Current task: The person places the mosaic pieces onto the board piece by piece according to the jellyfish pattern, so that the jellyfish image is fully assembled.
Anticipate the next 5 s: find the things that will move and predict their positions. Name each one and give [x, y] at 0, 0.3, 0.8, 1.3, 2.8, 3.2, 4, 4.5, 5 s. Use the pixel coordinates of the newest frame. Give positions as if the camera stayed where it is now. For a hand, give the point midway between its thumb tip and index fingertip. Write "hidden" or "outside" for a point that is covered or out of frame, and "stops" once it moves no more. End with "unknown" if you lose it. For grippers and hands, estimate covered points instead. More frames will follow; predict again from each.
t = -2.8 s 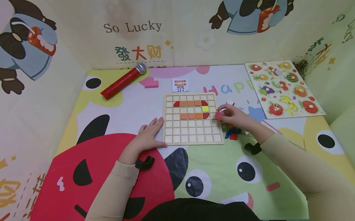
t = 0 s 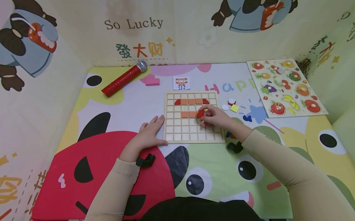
red quarter-circle mosaic piece: [200, 114] [201, 113] [201, 114] [201, 114] [192, 112] [182, 110] [178, 113] stops
right hand: [199, 115] [200, 113] [201, 114] [200, 115] [190, 112] [180, 111] [176, 114] stops

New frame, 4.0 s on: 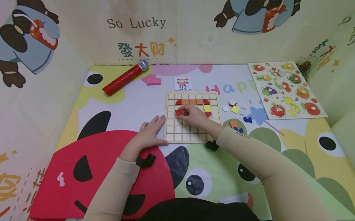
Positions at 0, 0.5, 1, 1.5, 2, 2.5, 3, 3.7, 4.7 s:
yellow square mosaic piece: [235, 109] [235, 109] [235, 109] [235, 109] [235, 109] [235, 109] [236, 109] [235, 109] [224, 102]
right hand: [178, 114] [177, 114] [178, 115] [179, 114] [203, 101] [237, 107] [238, 110] [239, 110] [227, 103]

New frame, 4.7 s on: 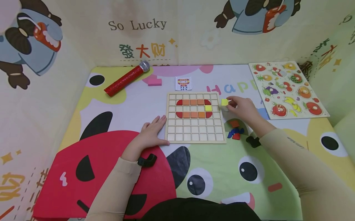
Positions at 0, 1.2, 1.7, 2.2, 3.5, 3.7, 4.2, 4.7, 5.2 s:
yellow square mosaic piece: [225, 102] [182, 104] [180, 108] stops
right hand: [228, 103] [184, 104] [182, 108] [181, 109] [182, 107] [194, 102] [228, 96] [234, 102] [234, 102]

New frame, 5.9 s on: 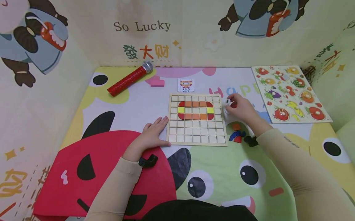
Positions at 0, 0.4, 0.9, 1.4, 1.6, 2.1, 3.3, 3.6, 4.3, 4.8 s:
round white eye piece: [229, 101] [222, 102] [223, 103] [224, 102] [223, 102] [222, 102] [219, 105] [220, 105] [219, 106] [213, 106]
right hand: [228, 103] [222, 104] [223, 104] [223, 102] [223, 102] [221, 100] [218, 104] [219, 104] [217, 104] [212, 107]

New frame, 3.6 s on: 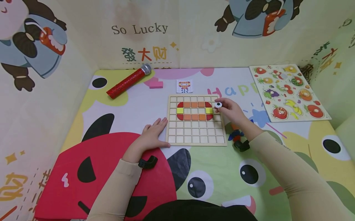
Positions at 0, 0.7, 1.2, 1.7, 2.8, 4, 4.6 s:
round white eye piece: [218, 105] [217, 106] [212, 106] [204, 108] [202, 110] stops
right hand: [217, 103] [215, 104] [210, 107] [202, 109] [201, 110] [227, 111] [227, 113]

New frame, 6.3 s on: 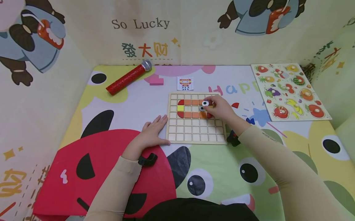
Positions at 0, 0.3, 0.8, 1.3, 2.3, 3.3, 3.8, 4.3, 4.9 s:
round white eye piece: [205, 104] [199, 103] [190, 107] stops
red quarter-circle mosaic piece: [235, 105] [235, 105] [235, 105] [235, 105] hidden [235, 105] [235, 107] [235, 108] [226, 107]
right hand: [204, 104] [197, 105] [188, 108] [187, 109] [223, 92] [237, 106] [235, 108] [234, 109] [226, 109]

